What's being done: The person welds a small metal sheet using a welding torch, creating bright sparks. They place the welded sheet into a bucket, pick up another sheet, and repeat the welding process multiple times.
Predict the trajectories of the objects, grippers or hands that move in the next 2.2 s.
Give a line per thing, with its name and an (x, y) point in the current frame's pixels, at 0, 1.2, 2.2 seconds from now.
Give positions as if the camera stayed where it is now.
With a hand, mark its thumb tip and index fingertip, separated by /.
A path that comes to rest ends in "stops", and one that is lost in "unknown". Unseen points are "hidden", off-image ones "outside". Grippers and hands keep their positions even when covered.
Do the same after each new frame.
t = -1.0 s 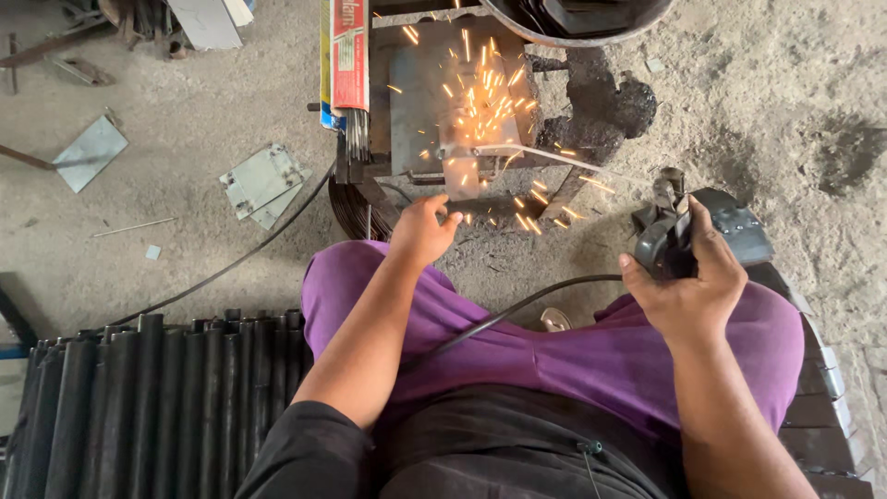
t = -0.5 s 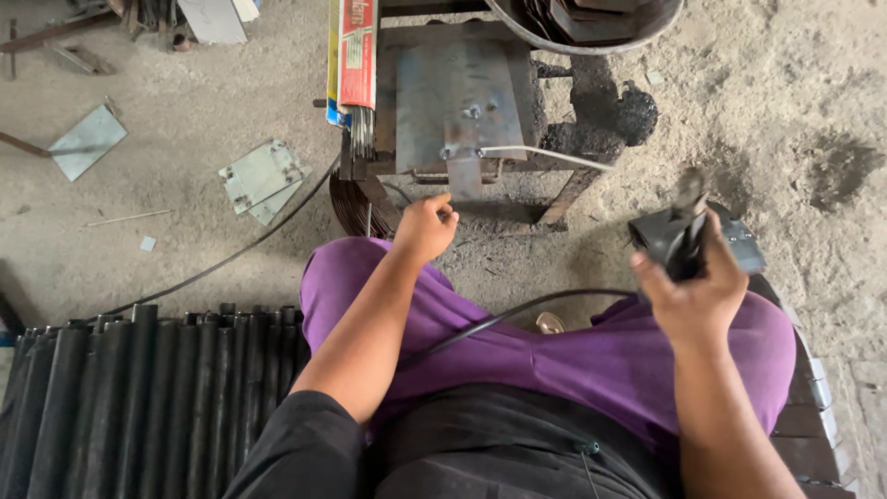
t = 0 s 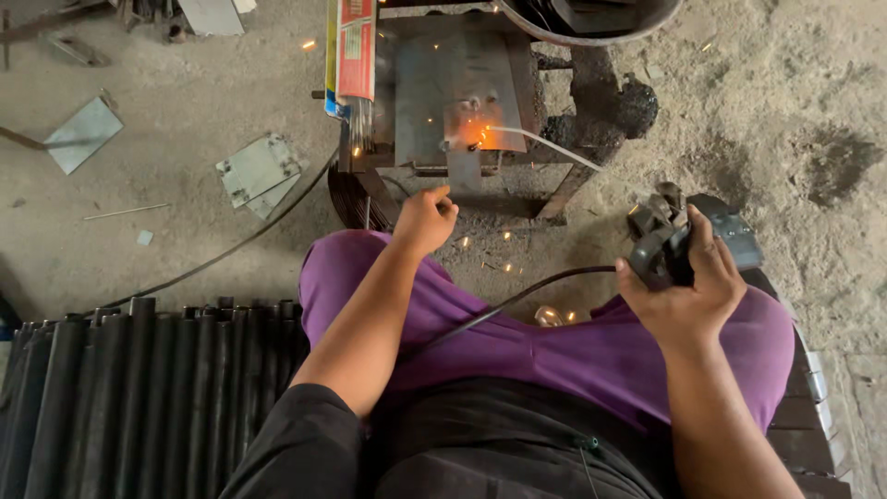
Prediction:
black welding torch with electrode rod: (665, 243) (656, 229) (665, 222)
right hand: (625, 254)/(693, 208) (618, 253)/(658, 201) (624, 242)/(655, 214)

